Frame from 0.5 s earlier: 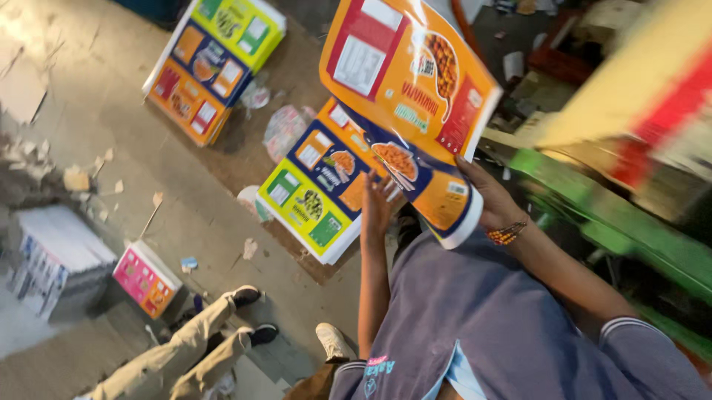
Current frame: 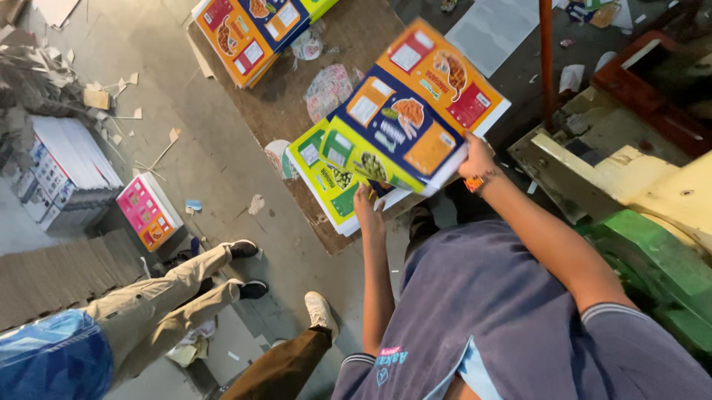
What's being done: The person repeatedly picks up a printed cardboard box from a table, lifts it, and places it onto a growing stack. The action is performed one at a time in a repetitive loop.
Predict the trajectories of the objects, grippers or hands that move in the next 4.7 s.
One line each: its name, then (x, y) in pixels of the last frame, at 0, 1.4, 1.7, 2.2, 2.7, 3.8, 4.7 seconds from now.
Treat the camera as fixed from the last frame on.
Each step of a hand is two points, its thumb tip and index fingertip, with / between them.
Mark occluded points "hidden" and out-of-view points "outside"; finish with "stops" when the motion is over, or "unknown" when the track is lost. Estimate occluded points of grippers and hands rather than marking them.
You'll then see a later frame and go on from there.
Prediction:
printed orange, blue and green cardboard sheet: (403, 120) (376, 140) hidden hidden hidden hidden hidden
printed orange, blue and green cardboard sheet: hidden (541, 83) (418, 150) (382, 138) (372, 145) (334, 159) hidden
printed orange, blue and green cardboard sheet: hidden outside hidden hidden hidden (487, 83) (377, 145)
left hand: (359, 181)/(364, 178) (454, 142)/(439, 124) (341, 185)/(320, 174) (326, 174)/(301, 174) (324, 179)/(294, 184) (376, 131)/(357, 121) (326, 196)/(306, 190)
right hand: (464, 121)/(450, 118) (568, 178)/(546, 174) (531, 166)/(531, 160) (470, 129)/(478, 120) (450, 146)/(465, 125) (541, 172)/(519, 174) (464, 144)/(488, 121)

